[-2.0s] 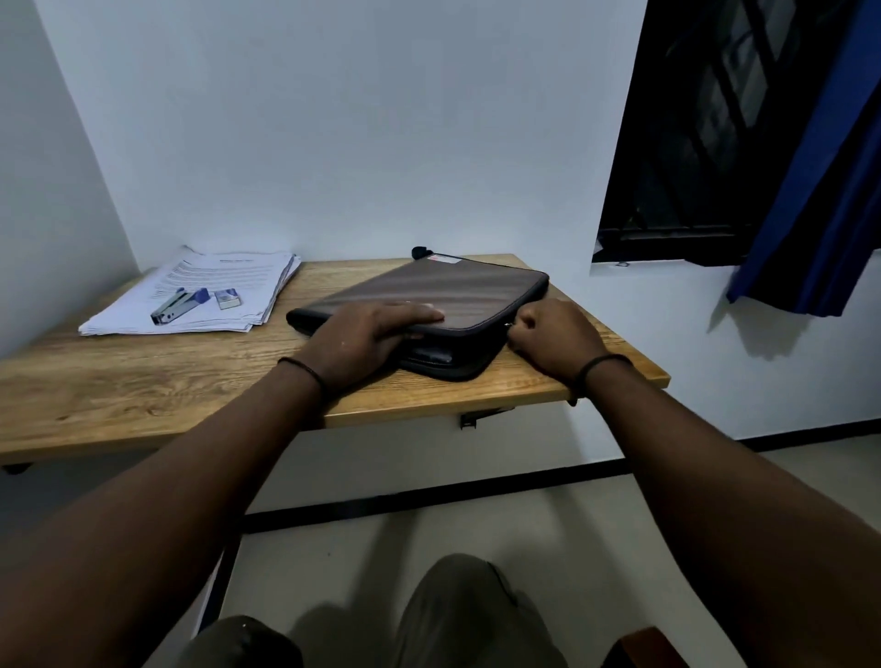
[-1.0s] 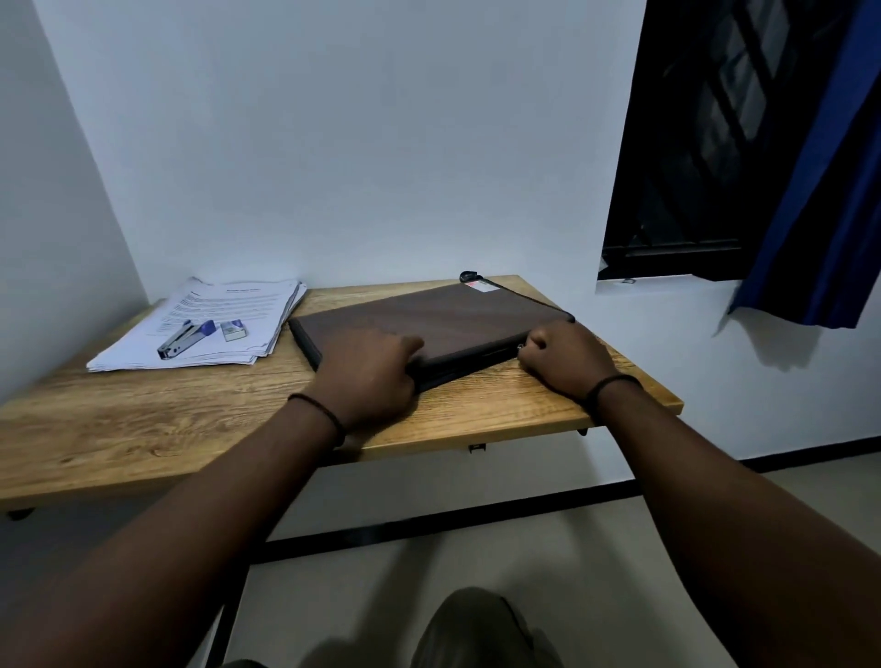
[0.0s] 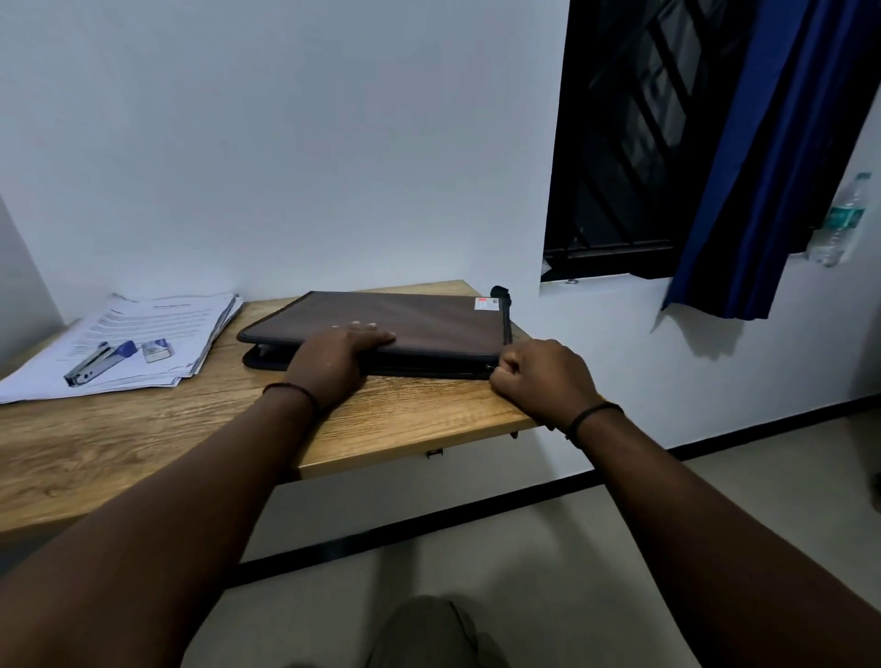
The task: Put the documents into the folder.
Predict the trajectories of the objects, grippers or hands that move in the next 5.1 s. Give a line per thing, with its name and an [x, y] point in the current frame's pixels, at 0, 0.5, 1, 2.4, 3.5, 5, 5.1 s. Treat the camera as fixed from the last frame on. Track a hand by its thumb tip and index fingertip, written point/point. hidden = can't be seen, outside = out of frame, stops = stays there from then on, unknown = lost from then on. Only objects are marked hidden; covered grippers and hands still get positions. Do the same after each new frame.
black and brown zip folder: [383, 328] [377, 331] [373, 335] [362, 340] [408, 351] [351, 344] [364, 346]
left hand: [360, 367]/[391, 332] [421, 367]/[443, 338] [417, 380]/[432, 348] [418, 316]/[415, 334] [387, 324]/[365, 337] [272, 347]/[248, 362] [318, 345]/[292, 344]
right hand: [501, 370]/[518, 386] [473, 386]/[485, 399] [490, 356]/[504, 372] [472, 311]/[482, 324] [461, 340]/[481, 336] [387, 337]/[380, 332] [398, 334]/[391, 332]

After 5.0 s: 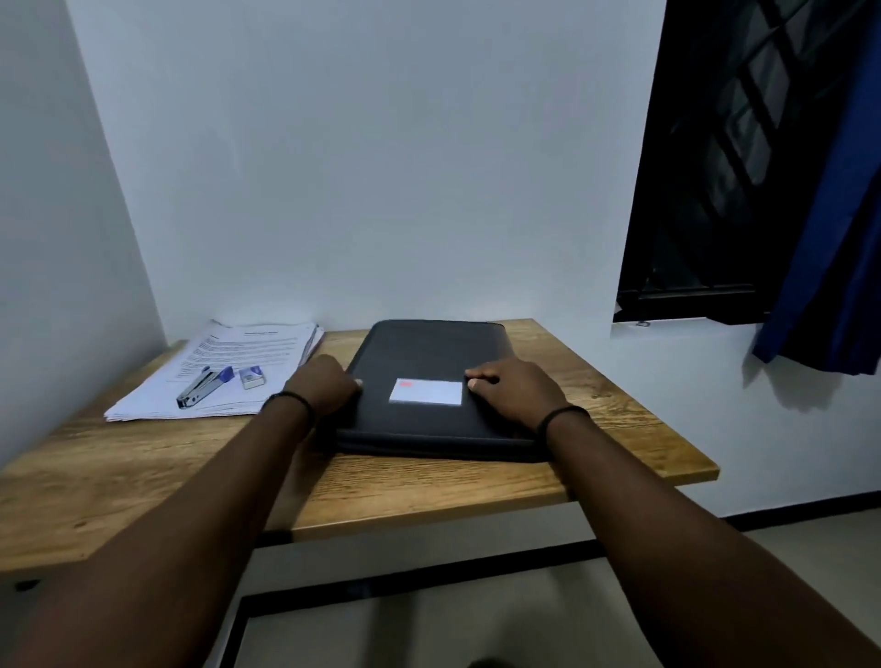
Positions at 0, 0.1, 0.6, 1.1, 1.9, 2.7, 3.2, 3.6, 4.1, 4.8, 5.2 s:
black and brown zip folder: [434, 383] [445, 385] [474, 381] [477, 374] [515, 414] [545, 406] [558, 379] [501, 408] [479, 410] stops
blue and silver stapler: [205, 386] [205, 386] [205, 386] [205, 386] [205, 386] [205, 386] [205, 386] [205, 386] [205, 386] [203, 379] [286, 335]
small blue and white staple box: [252, 376] [252, 376] [252, 376] [252, 376] [252, 376] [252, 376] [252, 376] [252, 376] [252, 376] [245, 372] [339, 327]
left hand: [363, 383]/[340, 396] [407, 384]/[379, 379] [415, 431]/[430, 393] [447, 417]/[445, 383] [464, 372]/[443, 375] [535, 366]/[498, 377] [517, 319]/[500, 350] [313, 202]/[386, 273] [238, 388]/[237, 411] [198, 382]/[175, 389] [279, 338]/[260, 356]
right hand: [474, 380]/[465, 373] [484, 376]/[475, 373] [509, 360]/[518, 382] [507, 378]/[506, 376] [529, 393]/[544, 388] [640, 389]/[664, 399] [615, 213]/[634, 229] [384, 269]/[377, 279] [273, 395]/[287, 411] [231, 372]/[253, 372] [338, 328]/[350, 333]

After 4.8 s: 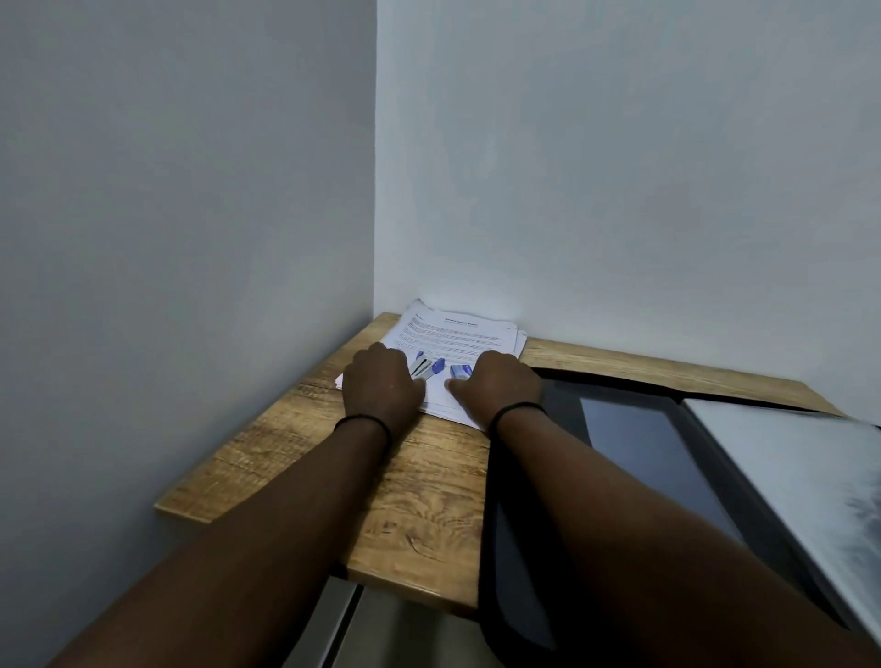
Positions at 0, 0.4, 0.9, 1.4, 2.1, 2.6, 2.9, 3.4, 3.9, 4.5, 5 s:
blue and silver stapler: [421, 368] [510, 341] [584, 348] [583, 347] [576, 348] stops
small blue and white staple box: [461, 372] [566, 344] [635, 360] [607, 355] stops
stack of printed papers: [443, 361] [443, 361] [443, 361] [443, 361] [456, 374] [427, 373] [430, 299] [559, 294] [602, 462] [487, 458] [480, 466]
stapled health report: [445, 355] [445, 355] [445, 355] [445, 355] [461, 368] [427, 366] [430, 291] [561, 284] [607, 456] [488, 453] [481, 454]
left hand: [420, 372]/[397, 373] [507, 345]/[484, 361] [580, 354]/[573, 352] [590, 341]/[576, 352] [448, 319]/[422, 319] [388, 330]/[375, 328] [399, 240]/[379, 251] [504, 251]/[498, 254] [531, 390]/[504, 389] [416, 396]/[402, 394] [398, 358]/[405, 366]
right hand: [453, 371]/[474, 377] [571, 348]/[581, 355] [620, 365]/[649, 369] [610, 359]/[625, 364] [538, 347]/[540, 354] [480, 350]/[488, 344] [464, 288]/[482, 308] [608, 239]/[636, 263] [661, 437]/[670, 431] [554, 430]/[584, 413] [550, 423]/[570, 426]

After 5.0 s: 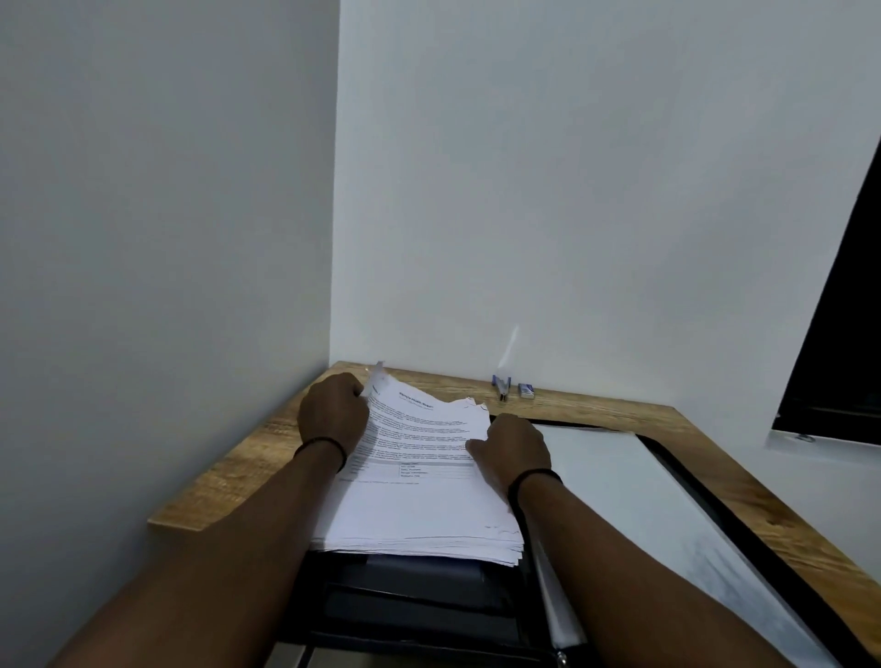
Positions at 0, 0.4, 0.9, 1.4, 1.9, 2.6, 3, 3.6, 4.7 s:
stack of printed papers: [420, 482] [509, 426] stops
stapled health report: [418, 468] [415, 446] [457, 388] [587, 319] [609, 330] [622, 333] [629, 309] [584, 371] [584, 376]
left hand: [352, 397]/[358, 403] [365, 368]/[364, 371] [402, 320]/[382, 328] [535, 297]/[530, 294] [560, 328]/[557, 330] [567, 428]/[574, 431] [567, 420]/[576, 417] [572, 418]/[568, 416] [539, 417]/[518, 427]
right hand: [473, 443]/[488, 445] [460, 417]/[478, 428] [517, 339]/[513, 336] [620, 348]/[618, 332] [625, 384]/[617, 373] [615, 383]/[616, 374] [615, 364]/[615, 359] [608, 409]/[603, 402] [610, 415]/[607, 416]

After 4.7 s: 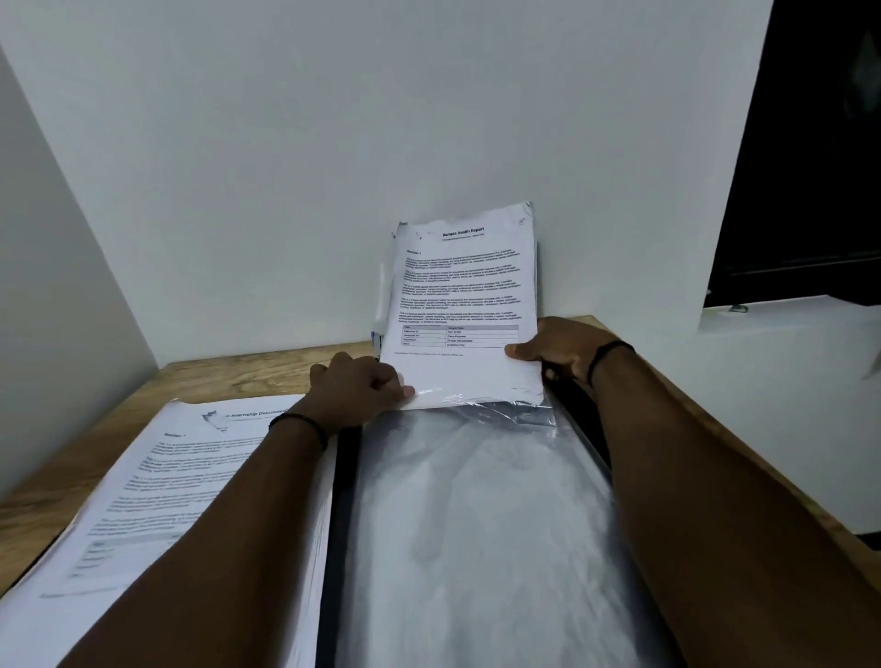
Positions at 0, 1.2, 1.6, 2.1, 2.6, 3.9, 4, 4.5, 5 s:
stapled health report: [463, 310] [457, 360] [454, 364] [463, 406] [465, 429] [484, 485] [488, 491] [485, 510] [498, 512]
left hand: [410, 381]/[382, 403] [459, 385]/[443, 394] [500, 380]/[492, 390] [495, 368]/[485, 378] [489, 360]/[486, 365] [482, 358]/[484, 365] [483, 355]/[487, 363] [480, 357]/[487, 361] [487, 363]/[491, 363]
right hand: [506, 351]/[505, 351] [511, 340]/[517, 352] [510, 340]/[515, 353] [494, 341]/[510, 357] [505, 343]/[522, 350] [515, 345]/[527, 364] [524, 346]/[536, 365] [524, 361]/[531, 389] [540, 388]/[555, 394]

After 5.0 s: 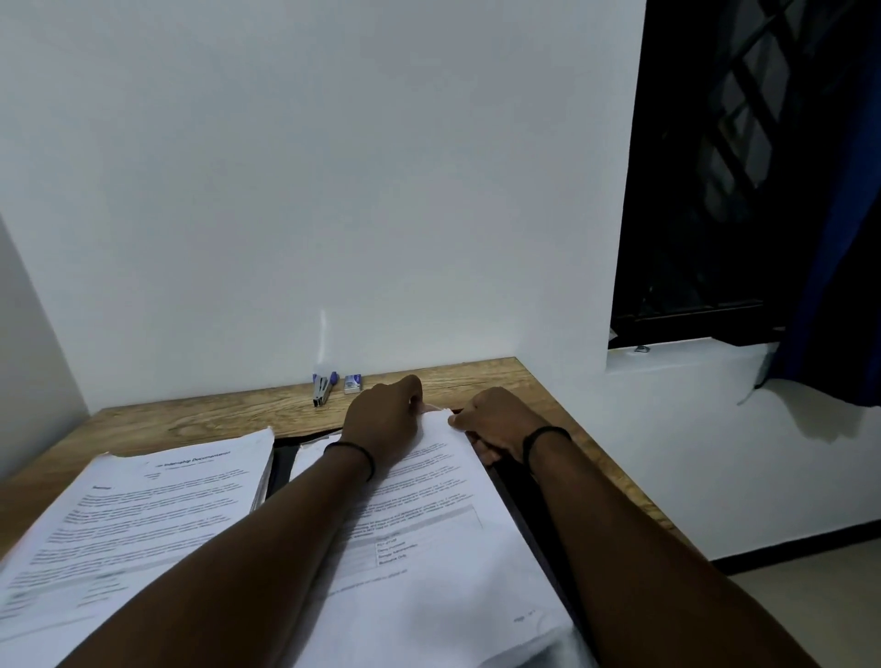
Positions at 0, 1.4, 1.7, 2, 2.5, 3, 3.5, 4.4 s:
stack of printed papers: [124, 544] [124, 544] [124, 544] [124, 544] [168, 570] [32, 498] outside [157, 603]
stapled health report: [413, 537] [413, 554] [420, 550] [417, 523] [270, 534] [208, 617] outside outside
stapled internship document: [127, 537] [127, 537] [127, 537] [127, 537] [173, 554] [65, 478] [28, 327] [210, 546]
left hand: [412, 403]/[415, 404] [416, 404]/[418, 405] [414, 403]/[399, 417] [349, 406]/[344, 393] [74, 500]/[52, 507] outside outside [79, 462]/[29, 454]
right hand: [456, 425]/[467, 430] [450, 415]/[461, 440] [444, 448]/[463, 463] [398, 400]/[402, 407] [49, 450]/[54, 459] [59, 506]/[56, 503] [69, 265]/[136, 251] [250, 437]/[238, 437]

